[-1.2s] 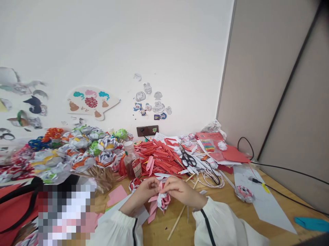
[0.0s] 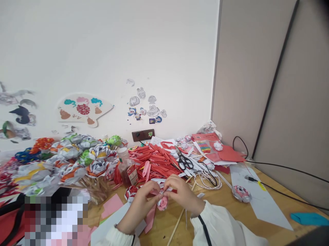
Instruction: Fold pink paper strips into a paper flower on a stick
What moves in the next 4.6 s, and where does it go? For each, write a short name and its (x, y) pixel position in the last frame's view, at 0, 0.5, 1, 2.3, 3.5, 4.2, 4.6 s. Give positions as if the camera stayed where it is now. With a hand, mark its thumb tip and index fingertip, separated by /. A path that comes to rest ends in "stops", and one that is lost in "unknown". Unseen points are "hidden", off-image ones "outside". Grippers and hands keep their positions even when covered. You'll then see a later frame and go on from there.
pink and white paper flower: (162, 202) (163, 209) (163, 210) (162, 210) (163, 203) stops
left hand: (163, 194)/(161, 195) (163, 202)/(159, 201) (166, 202)/(160, 202) (162, 198)/(159, 199) (161, 189)/(158, 193) (164, 193)/(163, 193) (163, 194)/(163, 193)
right hand: (163, 195)/(164, 193) (164, 199)/(165, 198) (165, 201)/(165, 200) (164, 199)/(157, 206) (168, 192)/(159, 195) (165, 194)/(166, 189) (165, 193)/(166, 189)

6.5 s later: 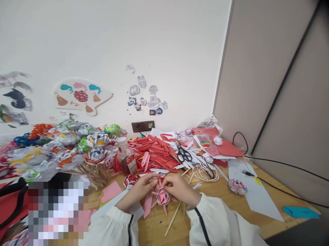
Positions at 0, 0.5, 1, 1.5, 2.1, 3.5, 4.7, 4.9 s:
pink and white paper flower: (163, 196) (161, 192) (161, 191) (163, 186) (161, 194) (158, 192) (161, 185) (161, 185)
left hand: (162, 184)/(163, 183) (160, 183)/(156, 187) (161, 184)/(157, 187) (159, 178)/(160, 179) (161, 182)/(155, 188) (160, 178)/(157, 184) (153, 174)/(158, 175) (156, 175)/(159, 180)
right hand: (165, 187)/(161, 189) (168, 186)/(158, 190) (170, 185)/(156, 188) (170, 179)/(161, 180) (159, 189)/(157, 192) (160, 189)/(156, 189) (163, 177)/(160, 183) (164, 176)/(160, 179)

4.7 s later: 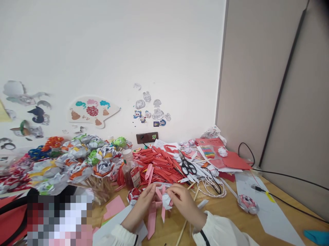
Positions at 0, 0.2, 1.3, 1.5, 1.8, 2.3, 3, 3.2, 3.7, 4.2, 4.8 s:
pink and white paper flower: (166, 200) (165, 201) (162, 204) (162, 204) (166, 196) (158, 192) (157, 189) (158, 189) (163, 193) stops
thin wooden stick: (186, 222) (186, 222) (186, 222) (186, 222) (186, 222) (186, 216) (185, 191) (184, 195) (185, 198) (187, 199) (187, 195)
left hand: (158, 187)/(163, 189) (161, 189)/(163, 195) (163, 189)/(160, 196) (161, 189)/(159, 196) (166, 202)/(165, 185) (162, 196)/(159, 183) (163, 193)/(156, 181) (164, 192)/(160, 180) (167, 198)/(164, 184) stops
right hand: (168, 191)/(165, 198) (169, 190)/(165, 194) (164, 203)/(159, 200) (164, 202)/(160, 201) (169, 188)/(167, 190) (172, 222)/(173, 221) (172, 184)/(168, 184) (170, 184)/(165, 184) (169, 188)/(164, 187) (170, 188)/(167, 191) (170, 189)/(168, 186)

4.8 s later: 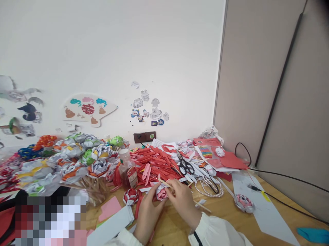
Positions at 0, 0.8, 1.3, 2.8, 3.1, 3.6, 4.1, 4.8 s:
right hand: (168, 188)/(165, 185) (169, 189)/(165, 189) (168, 187)/(166, 192) (170, 190)/(166, 190) (170, 188)/(169, 193) (170, 187)/(167, 186) (168, 189)/(167, 192) (168, 190)/(166, 193)

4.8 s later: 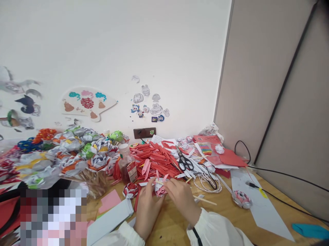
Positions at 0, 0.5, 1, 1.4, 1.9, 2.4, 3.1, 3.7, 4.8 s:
thin wooden stick: (187, 193) (188, 194) (186, 193) (186, 193) (186, 193) (187, 184) (185, 191) (185, 191) (185, 186)
right hand: (166, 185)/(165, 187) (167, 183)/(165, 181) (167, 182)/(165, 184) (167, 183)/(165, 186) (167, 182)/(164, 183) (175, 177)/(173, 173) (166, 187)/(167, 190) stops

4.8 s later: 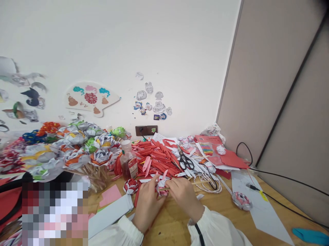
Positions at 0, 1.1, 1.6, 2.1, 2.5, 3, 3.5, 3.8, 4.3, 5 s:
pink and white paper flower: (162, 188) (162, 187) (158, 178) (163, 178) (161, 186) stops
left hand: (161, 192)/(160, 175) (161, 193)/(160, 176) (162, 184)/(155, 169) (163, 187)/(156, 171) (163, 196)/(160, 171) (163, 195)/(164, 177) (160, 190)/(160, 176) stops
right hand: (169, 184)/(166, 186) (169, 184)/(167, 188) (171, 178)/(171, 173) (172, 177)/(169, 178) (169, 182)/(167, 185) (170, 181)/(164, 175) (168, 183)/(162, 177) (167, 182)/(163, 182) (167, 183)/(163, 182) (166, 185)/(163, 185)

